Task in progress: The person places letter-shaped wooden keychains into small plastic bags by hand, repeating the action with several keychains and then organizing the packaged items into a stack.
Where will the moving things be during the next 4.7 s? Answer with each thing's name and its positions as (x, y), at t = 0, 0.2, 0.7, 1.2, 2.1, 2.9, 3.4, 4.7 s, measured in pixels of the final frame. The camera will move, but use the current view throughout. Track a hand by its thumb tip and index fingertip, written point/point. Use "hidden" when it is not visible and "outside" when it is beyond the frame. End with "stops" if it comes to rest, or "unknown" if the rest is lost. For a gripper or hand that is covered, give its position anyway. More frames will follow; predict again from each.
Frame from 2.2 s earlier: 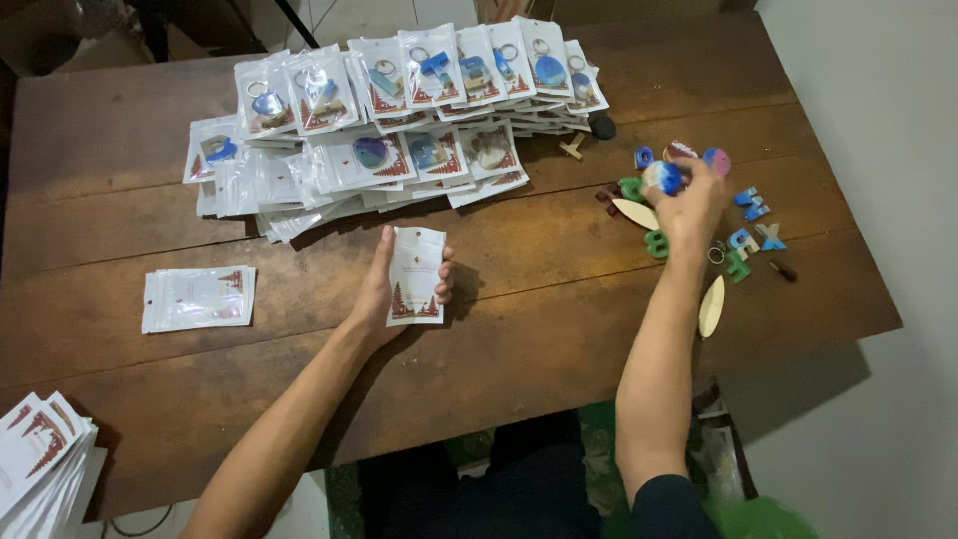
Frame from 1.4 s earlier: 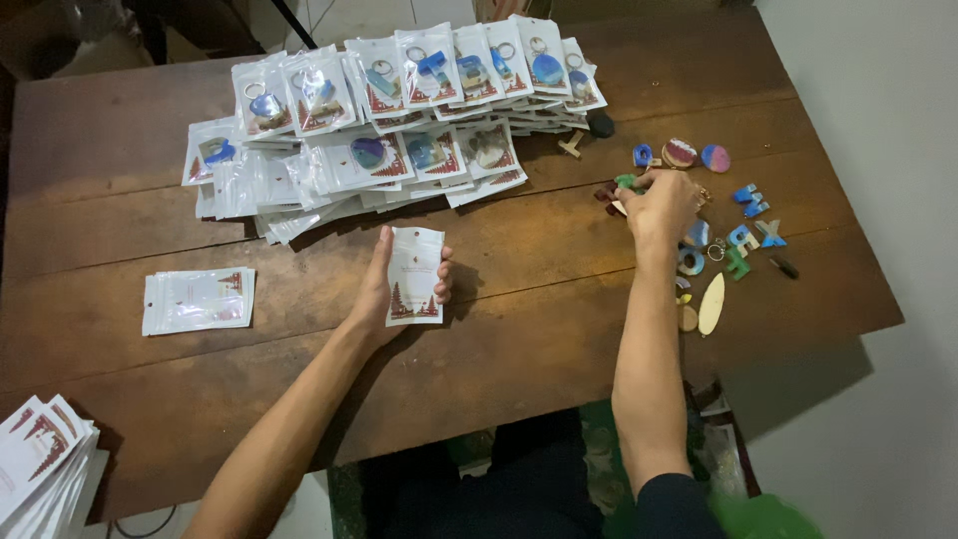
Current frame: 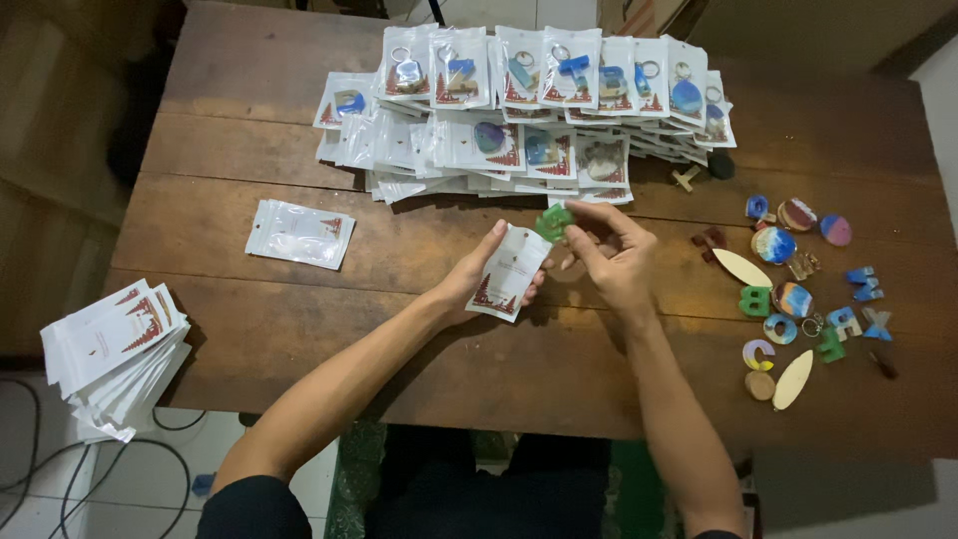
green letter G keychain: (552, 223) (555, 227) (557, 234) (561, 227) (564, 219) (544, 222) (547, 222) (516, 244)
left hand: (498, 216)/(545, 267) (499, 216)/(546, 266) (501, 220)/(550, 268) (500, 220)/(549, 270) (498, 219)/(547, 269) (497, 218)/(547, 265) (494, 216)/(546, 267) (490, 221)/(546, 246)
right hand: (566, 229)/(567, 208) (565, 231)/(565, 215) (553, 235)/(566, 214) (552, 234)/(565, 205) (577, 223)/(579, 219) (542, 234)/(552, 198) (557, 222)/(540, 205) (512, 226)/(521, 217)

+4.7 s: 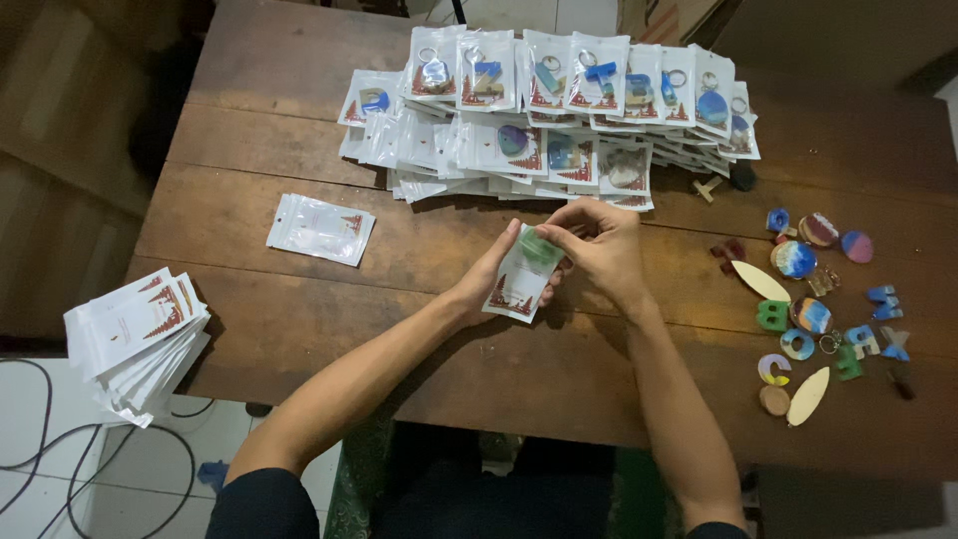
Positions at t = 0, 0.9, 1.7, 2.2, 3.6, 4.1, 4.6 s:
green letter G keychain: (539, 247) (531, 272) (528, 301) (528, 302) (527, 320) (528, 320) (536, 288)
small white printed plastic bag: (524, 274) (524, 275) (526, 287) (527, 287) (524, 305) (526, 305) (527, 276)
left hand: (512, 223)/(566, 250) (507, 221)/(561, 253) (506, 236)/(548, 255) (504, 230)/(538, 269) (527, 267)/(529, 270) (517, 254)/(530, 265) (496, 246)/(504, 258)
right hand: (536, 229)/(546, 221) (536, 240)/(549, 257) (533, 258)/(545, 282) (533, 259)/(554, 224) (542, 271)/(528, 282) (553, 257)/(533, 281) (520, 314)/(524, 284)

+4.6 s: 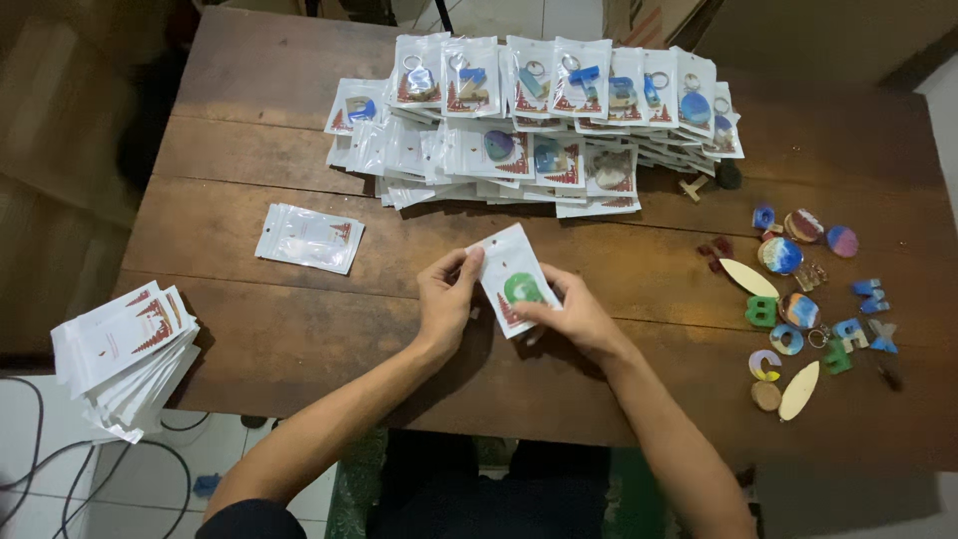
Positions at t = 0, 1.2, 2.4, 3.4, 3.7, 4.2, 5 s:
green letter G keychain: (522, 292) (592, 158) stops
small white printed plastic bag: (513, 280) (577, 158) stops
stack of empty white bags: (126, 359) (126, 359) (116, 347) (155, 339) (224, 311) (235, 315) (235, 315)
small white printed plastic bag: (123, 334) (123, 334) (110, 324) (157, 315) (232, 290) (198, 293) (517, 313)
left hand: (482, 251)/(490, 263) (492, 262)/(502, 268) (175, 323)/(107, 327) (163, 321)/(90, 324) (234, 290)/(171, 282) (162, 284)/(145, 290) (469, 250)/(530, 285)
right hand: (507, 319)/(511, 289) (602, 176)/(635, 165) (576, 226)/(575, 244) (520, 292)/(528, 316) (522, 292)/(530, 318) (525, 290)/(530, 313) (523, 307)/(527, 317)

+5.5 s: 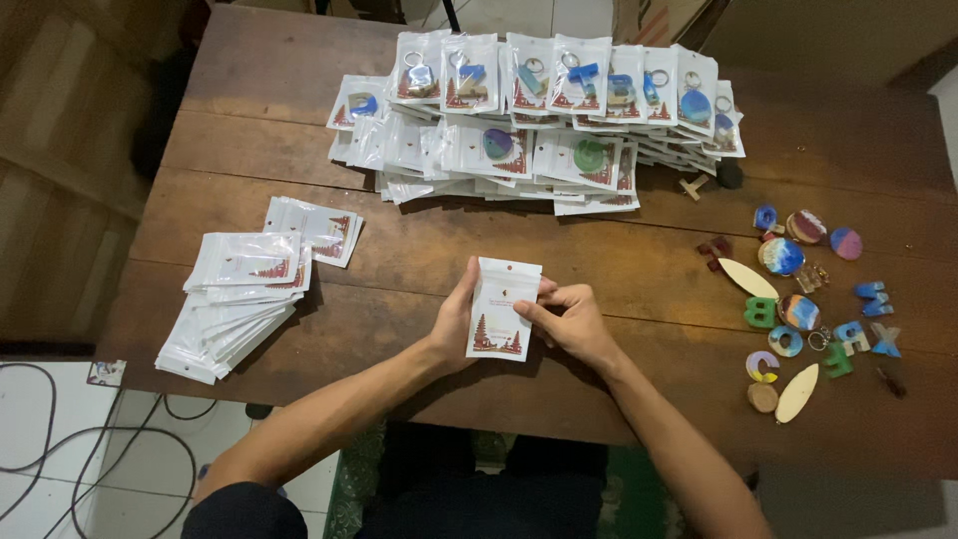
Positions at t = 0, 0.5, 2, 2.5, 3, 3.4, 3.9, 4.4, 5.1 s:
blue and wood letter keychain: (765, 219) (765, 219) (766, 216) (755, 214) (744, 212) (716, 206) (550, 242) (519, 271) (509, 284)
left hand: (475, 256)/(538, 269) (467, 257)/(531, 285) (487, 259)/(543, 296) (479, 258)/(540, 293) (479, 257)/(541, 294) (478, 258)/(540, 295) stops
right hand: (519, 305)/(524, 318) (517, 287)/(524, 286) (760, 225)/(772, 202) (743, 225)/(768, 199) (743, 209)/(756, 200) (722, 207)/(743, 186) (558, 254)/(559, 227) (527, 273)/(520, 255) (517, 288)/(515, 274)

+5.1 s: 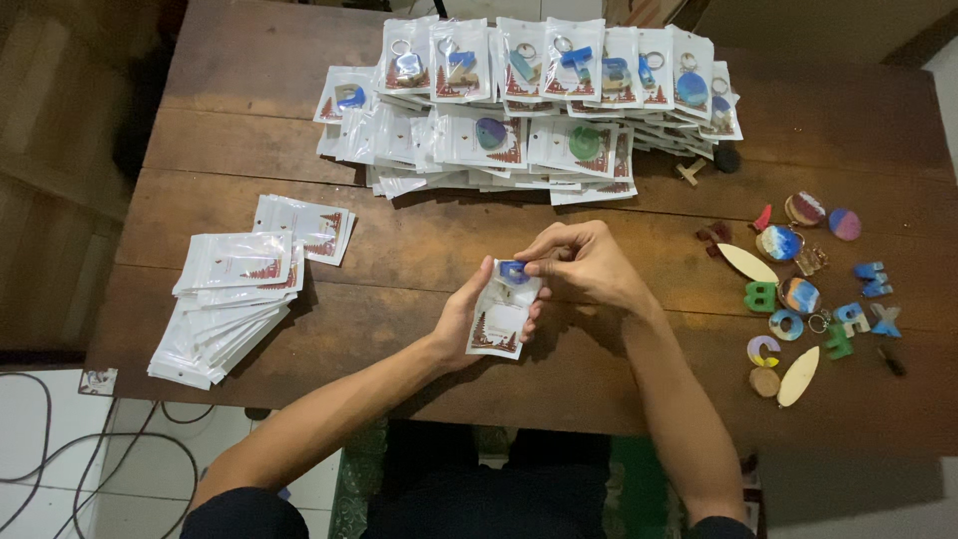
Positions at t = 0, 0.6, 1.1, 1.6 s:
blue and wood letter keychain: (512, 275) (510, 298) (507, 316) (502, 320)
left hand: (485, 257)/(544, 293) (481, 255)/(538, 278) (478, 259)/(533, 272) (482, 258)/(531, 266)
right hand: (520, 279)/(518, 264) (513, 282)/(517, 284) (513, 311)/(519, 302) (506, 305)/(522, 310)

